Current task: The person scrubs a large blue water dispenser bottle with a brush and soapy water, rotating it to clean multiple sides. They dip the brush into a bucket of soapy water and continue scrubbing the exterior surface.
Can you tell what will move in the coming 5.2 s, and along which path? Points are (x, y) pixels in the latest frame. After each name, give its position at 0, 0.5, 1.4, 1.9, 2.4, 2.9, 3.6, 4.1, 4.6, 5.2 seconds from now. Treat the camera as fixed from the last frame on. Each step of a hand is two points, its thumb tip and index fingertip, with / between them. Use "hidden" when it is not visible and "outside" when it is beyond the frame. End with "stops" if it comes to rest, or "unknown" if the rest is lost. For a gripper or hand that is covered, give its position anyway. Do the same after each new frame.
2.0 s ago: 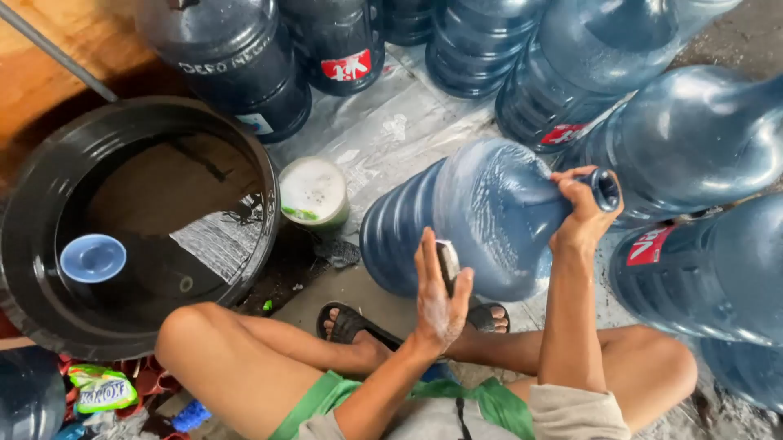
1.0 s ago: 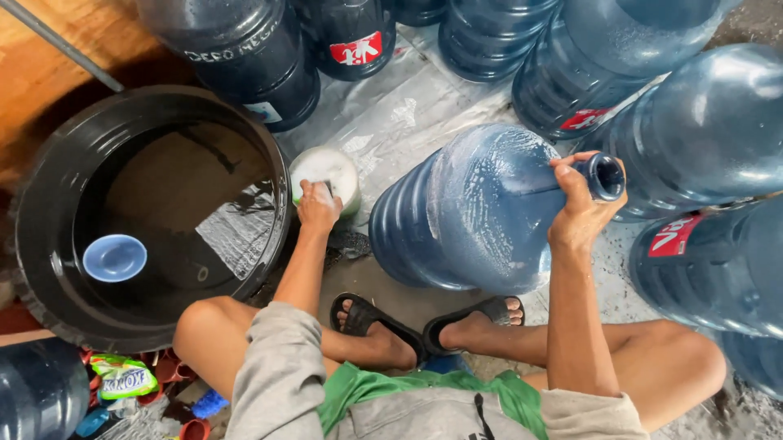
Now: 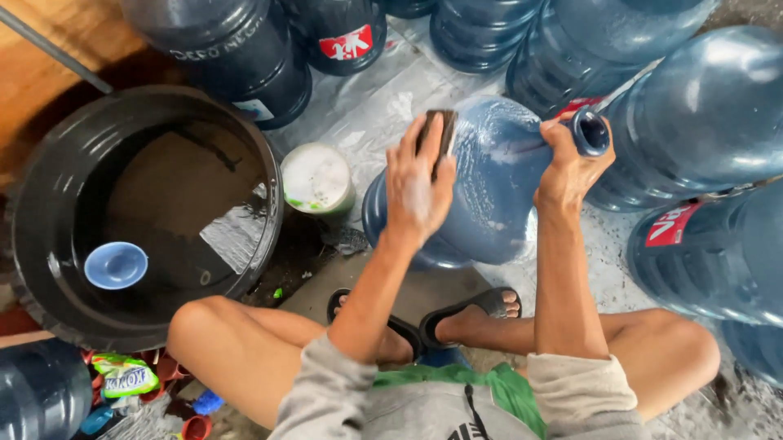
large blue water bottle: (475, 186) (475, 192) (479, 196) (480, 212) (485, 205) (480, 201) (486, 212) (481, 226) stops
dark scrub brush: (438, 134) (452, 120) (422, 170) (405, 197) (448, 214) (463, 233) (463, 143) (475, 150) (460, 172) (456, 135)
left hand: (451, 160)/(439, 117) (455, 145)/(454, 102) (424, 185)/(403, 146) (416, 215)/(394, 173) (467, 218)/(446, 182) (479, 234)/(463, 199) (476, 161)/(472, 127) (483, 163)/(484, 126) (472, 190)/(476, 151) (466, 150)/(468, 114)
right hand: (541, 123)/(559, 119) (550, 133)/(565, 128) (554, 142)/(570, 137) (542, 199)/(564, 180) (585, 148)/(601, 144) (573, 146)/(588, 140) (561, 160)/(579, 155) (541, 182)/(559, 174) (529, 192)/(546, 181) (554, 196)/(568, 183)

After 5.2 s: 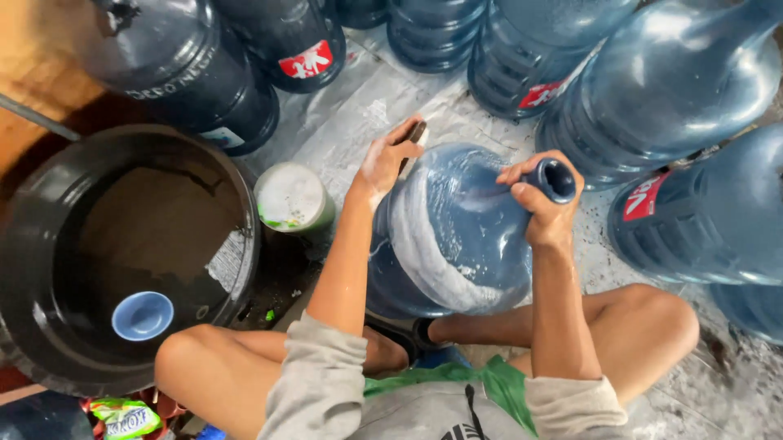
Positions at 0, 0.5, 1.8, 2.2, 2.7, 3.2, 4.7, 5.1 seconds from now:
large blue water bottle: (450, 230) (439, 227) (421, 202) (429, 219) (443, 188) (448, 201) stops
dark scrub brush: (412, 139) (410, 140) (440, 242) (394, 147) (465, 234) (424, 237) (430, 271) (381, 175)
left hand: (423, 153)/(422, 118) (425, 161)/(423, 118) (450, 269)/(457, 215) (415, 171)/(406, 113) (475, 254)/(480, 204) (439, 247)/(409, 198) (451, 274)/(413, 238) (397, 189)/(367, 139)
right hand: (510, 188)/(523, 173) (470, 183)/(484, 172) (482, 145)/(500, 137) (464, 195)/(474, 166) (530, 146)/(546, 140) (543, 147)/(555, 144) (533, 142)/(550, 140) (506, 168)/(527, 160)

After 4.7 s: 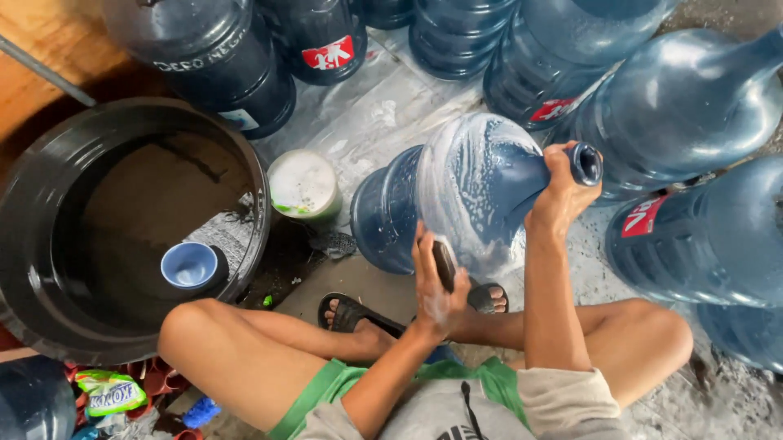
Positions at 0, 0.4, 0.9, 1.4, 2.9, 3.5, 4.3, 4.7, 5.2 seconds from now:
large blue water bottle: (459, 199) (462, 198) (455, 209) (449, 203) (405, 192) (407, 186) (414, 190) (429, 188) (427, 194)
dark scrub brush: (444, 264) (405, 167) (413, 165) (420, 137) (382, 214) (417, 246) (474, 170) (450, 148) (425, 127)
left hand: (464, 268)/(430, 230) (420, 182)/(395, 130) (431, 188)/(407, 138) (431, 154)/(414, 105) (403, 231)/(381, 191) (384, 222)/(401, 207) (432, 166)/(421, 138) (433, 172)/(412, 125) (433, 177)/(406, 135)
right hand: (551, 150)/(567, 149) (527, 170)/(547, 164) (544, 161)/(561, 158) (512, 153)/(528, 150) (375, 159)/(411, 134) (381, 268)/(411, 215) (444, 184)/(475, 138) (429, 150)/(433, 129) (405, 129)/(410, 116)

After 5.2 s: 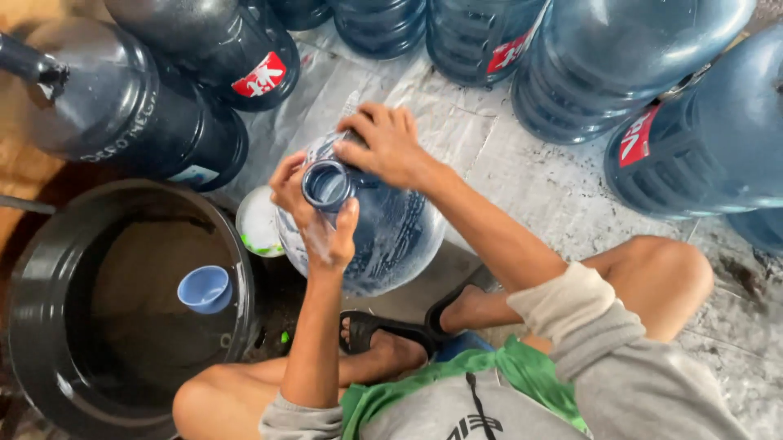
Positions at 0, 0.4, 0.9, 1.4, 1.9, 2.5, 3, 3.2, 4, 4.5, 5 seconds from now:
large blue water bottle: (365, 220) (356, 205) (366, 208) (362, 193) (372, 187) (379, 231) (370, 217) (370, 215) (380, 230) (440, 246) (417, 245)
dark scrub brush: (355, 137) (428, 151) (448, 226) (436, 236) (447, 212) (434, 246) (394, 268) (424, 170) (453, 189) (383, 212) (361, 246)
left hand: (361, 204)/(322, 166) (355, 176)/(341, 159) (357, 175)/(344, 164) (344, 143)/(325, 136) (358, 127)/(317, 120) (299, 155)/(293, 158) (279, 151)/(262, 153) (278, 149)/(265, 151) (315, 199)/(304, 191) (316, 267)/(323, 266) (363, 251)/(349, 230)
right hand: (332, 149)/(338, 129) (428, 128)/(423, 130) (460, 217)/(453, 201) (439, 231)/(440, 214) (454, 194)/(451, 189) (402, 282)/(443, 200) (374, 306)/(393, 235) (400, 186)/(438, 137) (451, 200)/(464, 157) (364, 233)/(371, 190) (361, 287)/(346, 214)

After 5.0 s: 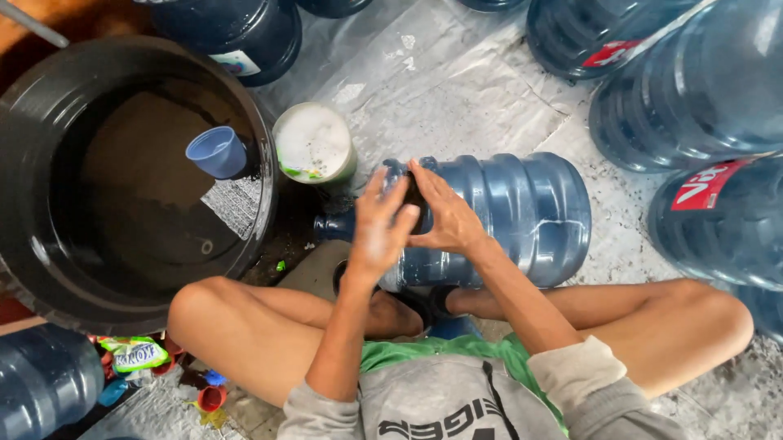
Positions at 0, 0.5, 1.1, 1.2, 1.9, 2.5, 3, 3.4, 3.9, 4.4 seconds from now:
large blue water bottle: (475, 221) (471, 213) (469, 205) (471, 199) (473, 196) (474, 195) (470, 198) stops
dark scrub brush: (414, 202) (338, 135) (317, 151) (356, 154) (417, 168) (449, 219) (445, 229) (439, 223) (457, 202) (451, 224)
left hand: (413, 208)/(406, 181) (351, 147)/(332, 125) (315, 141)/(316, 142) (350, 166)/(344, 141) (432, 183)/(430, 146) (456, 239)/(470, 208) (452, 244)/(463, 219) (459, 237)/(458, 202) (480, 218)/(472, 183) (467, 238)/(474, 205)
right hand: (399, 243)/(412, 164) (463, 197)/(464, 170) (465, 183)/(462, 163) (464, 172)/(461, 152) (459, 167)/(455, 150) (478, 159)/(476, 133) (476, 160)/(469, 139) (483, 155)/(475, 135) (507, 183)/(515, 157) (507, 175)/(514, 151)

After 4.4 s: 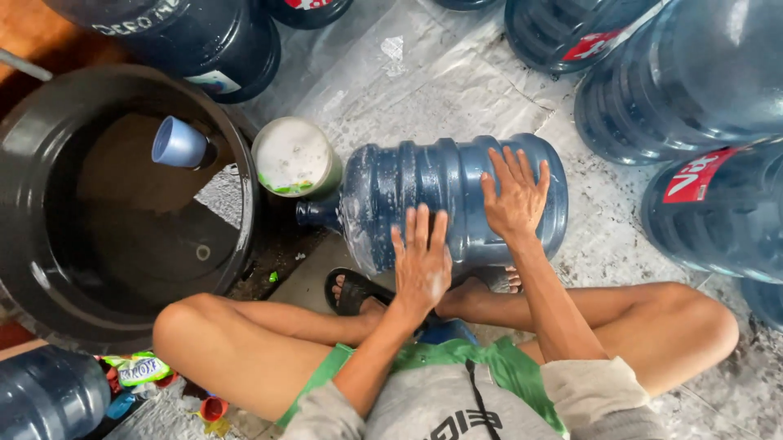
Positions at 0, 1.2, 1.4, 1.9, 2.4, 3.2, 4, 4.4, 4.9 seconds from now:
large blue water bottle: (449, 204) (443, 234) (442, 227) (440, 209) (440, 203) (437, 192) (436, 187) (437, 215) (425, 214)
dark scrub brush: (423, 230) (385, 197) (408, 226) (427, 233) (455, 228) (449, 159) (455, 215) (440, 156) (332, 182)
left hand: (442, 244)/(444, 211) (408, 212)/(395, 179) (430, 240)/(423, 207) (448, 254)/(440, 218) (468, 250)/(475, 215) (463, 182)/(467, 147) (460, 236)/(480, 206) (443, 176)/(449, 134) (338, 195)/(322, 167)
right hand: (484, 175)/(491, 151) (527, 209)/(550, 193) (527, 213)/(550, 200) (525, 190)/(550, 187) (525, 178)/(550, 179) (525, 152)/(547, 160) (521, 139)/(545, 148) (526, 183)/(551, 175) (466, 191)/(522, 178)

